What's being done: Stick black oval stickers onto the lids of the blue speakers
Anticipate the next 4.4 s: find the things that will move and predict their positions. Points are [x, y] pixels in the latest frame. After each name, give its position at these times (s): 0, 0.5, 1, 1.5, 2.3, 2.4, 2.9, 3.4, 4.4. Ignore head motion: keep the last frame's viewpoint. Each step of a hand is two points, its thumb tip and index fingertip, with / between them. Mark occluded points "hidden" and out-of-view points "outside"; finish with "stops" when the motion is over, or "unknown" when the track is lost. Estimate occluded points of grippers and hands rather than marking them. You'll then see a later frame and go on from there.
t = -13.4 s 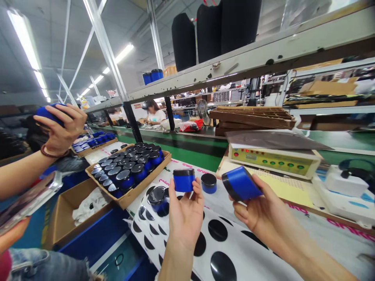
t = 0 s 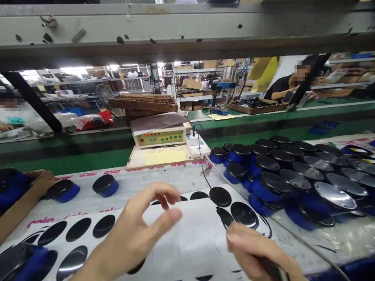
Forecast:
blue speaker with black lid: [271, 188] [269, 186] [168, 231] [175, 225] [185, 237] [184, 238] [181, 243] [153, 238] [167, 225]
black charging cable: [207, 180] [198, 180] [190, 180] [195, 178] [189, 174] [190, 174] [188, 174] [185, 175] [180, 164]
left hand: [175, 209]/[177, 196] [286, 202]/[263, 167] [193, 277]/[165, 196] [210, 229]/[166, 191] [188, 277]/[180, 200] outside/[181, 203] [147, 224]/[174, 195] [144, 231]/[157, 195] [139, 242]/[146, 204]

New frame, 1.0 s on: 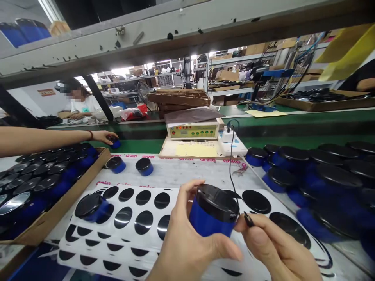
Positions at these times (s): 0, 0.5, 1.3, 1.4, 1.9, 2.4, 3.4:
blue speaker with black lid: [213, 212] [217, 210] [228, 223] [228, 224] [223, 228] [196, 215] [202, 210]
black charging cable: [231, 173] [237, 173] [231, 167] [232, 168] [229, 167] [225, 168] [218, 157]
left hand: [244, 257]/[202, 183] [257, 225]/[204, 179] [236, 256]/[220, 191] [240, 262]/[221, 193] [191, 202]/[211, 185] [189, 207]/[194, 182] [181, 215]/[183, 187]
right hand: [245, 226]/[234, 229] [240, 217]/[231, 228] [230, 246]/[231, 197] [233, 251]/[231, 199] [222, 254]/[221, 199] [225, 233]/[225, 194] [206, 206]/[205, 186]

